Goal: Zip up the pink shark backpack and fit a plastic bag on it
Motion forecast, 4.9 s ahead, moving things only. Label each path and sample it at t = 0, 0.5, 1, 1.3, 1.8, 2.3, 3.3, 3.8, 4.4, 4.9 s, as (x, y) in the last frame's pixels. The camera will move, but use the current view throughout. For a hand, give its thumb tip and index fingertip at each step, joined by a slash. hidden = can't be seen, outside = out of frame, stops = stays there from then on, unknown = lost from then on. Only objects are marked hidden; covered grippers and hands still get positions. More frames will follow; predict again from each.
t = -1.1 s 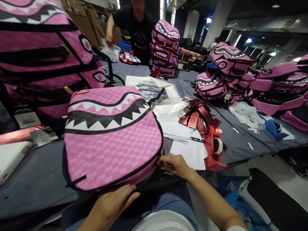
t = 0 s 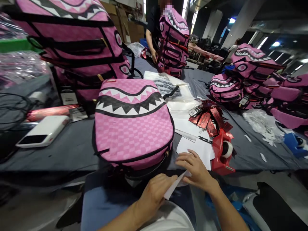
pink shark backpack: (134, 127) (134, 127) (134, 127) (134, 127) (134, 127) (134, 127) (136, 128) (133, 125) (130, 116) (128, 118)
translucent white wrapping sheet: (175, 185) (131, 186) (140, 188) (156, 187) (154, 170) (161, 165) (146, 179) (144, 174) (133, 145) (135, 161)
left hand: (172, 194)/(181, 180) (118, 176)/(124, 181) (131, 186)/(136, 184) (146, 179)/(146, 180) (140, 182)/(149, 177) (144, 182)/(148, 177) (145, 183)/(141, 182) (128, 175)/(130, 179) (109, 140)/(117, 139) (119, 165)/(121, 165)
right hand: (179, 177)/(176, 168) (158, 172)/(147, 169) (158, 173)/(147, 173) (164, 177)/(162, 165) (165, 151)/(173, 156) (173, 157)/(177, 156) (163, 168)/(163, 172) (163, 165)/(165, 162) (161, 130)/(153, 134) (160, 147)/(155, 153)

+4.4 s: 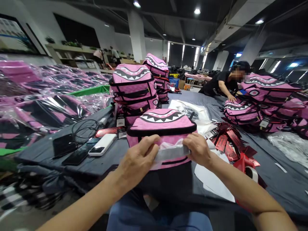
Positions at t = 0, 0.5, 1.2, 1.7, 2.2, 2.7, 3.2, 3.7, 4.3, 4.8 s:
pink shark backpack: (162, 135) (160, 137) (158, 145) (158, 146) (158, 145) (158, 144) (157, 144) (157, 144) (160, 141) (161, 143)
translucent white wrapping sheet: (171, 152) (167, 168) (166, 191) (166, 195) (166, 194) (161, 197) (172, 193) (177, 191) (183, 182) (164, 190)
left hand: (156, 149)/(158, 149) (154, 171)/(156, 171) (154, 190)/(157, 182) (154, 191)/(158, 193) (155, 195)/(158, 196) (146, 213)/(151, 215) (168, 198)/(165, 207) (166, 203)/(163, 208) (179, 192)/(177, 191) (143, 185)/(153, 190)
right hand: (184, 145)/(179, 148) (182, 161)/(178, 166) (174, 189)/(168, 178) (173, 185)/(175, 186) (174, 186)/(175, 186) (178, 193)/(178, 196) (175, 186)/(179, 185) (185, 175)/(185, 184) (189, 168)/(190, 175) (172, 193)/(178, 189)

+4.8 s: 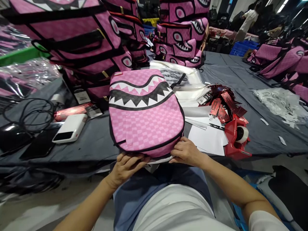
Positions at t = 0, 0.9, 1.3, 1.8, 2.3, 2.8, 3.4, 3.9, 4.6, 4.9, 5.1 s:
pink shark backpack: (146, 116) (142, 114) (150, 114) (142, 111) (150, 111) (151, 112) stops
translucent white wrapping sheet: (160, 160) (172, 160) (180, 146) (177, 148) (179, 148) (179, 150) (177, 151) (179, 151) stops
left hand: (136, 160)/(148, 161) (168, 164)/(167, 169) (170, 158)/(172, 159) (170, 160)/(171, 156) (178, 165)/(169, 165) (177, 164)/(169, 166) (177, 173)/(172, 168) (179, 160)/(170, 166) (179, 161)/(173, 167) (176, 161)/(175, 159) (176, 160)/(178, 157)
right hand: (168, 162)/(173, 156) (173, 163)/(171, 156) (252, 147)/(245, 151) (253, 154)/(250, 159) (194, 162)/(191, 165) (178, 161)/(177, 164) (175, 163)/(174, 166) (176, 175)/(175, 178) (176, 162)/(174, 165) (175, 162)/(172, 163) (170, 159)/(169, 157)

